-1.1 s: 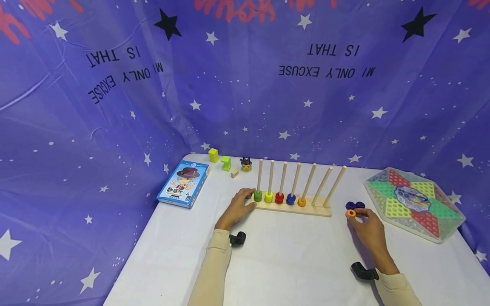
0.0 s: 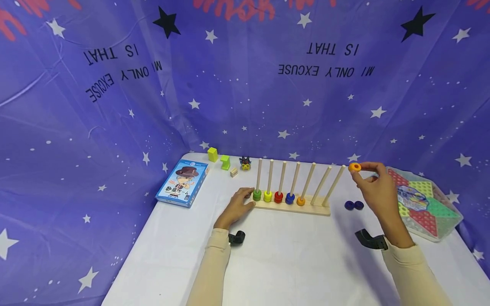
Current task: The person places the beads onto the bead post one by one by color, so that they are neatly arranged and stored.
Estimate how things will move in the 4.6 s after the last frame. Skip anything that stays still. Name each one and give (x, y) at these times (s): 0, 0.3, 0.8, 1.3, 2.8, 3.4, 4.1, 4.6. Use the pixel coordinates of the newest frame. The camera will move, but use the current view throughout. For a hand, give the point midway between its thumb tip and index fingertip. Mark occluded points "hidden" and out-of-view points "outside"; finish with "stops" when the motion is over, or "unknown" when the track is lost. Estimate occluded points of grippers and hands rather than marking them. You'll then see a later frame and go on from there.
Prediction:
orange bead: (354, 167) (328, 158) (311, 167) (301, 198) stops
dark purple bead: (359, 205) (359, 205) (359, 205) (359, 205) (365, 190) (336, 163) (330, 168) (312, 203)
right hand: (356, 170) (330, 160) (315, 164) (349, 167) (364, 189) (337, 163) (329, 169) (356, 171)

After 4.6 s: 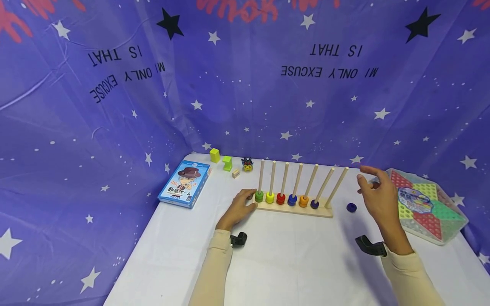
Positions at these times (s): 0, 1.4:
dark purple bead: (351, 207) (359, 165)

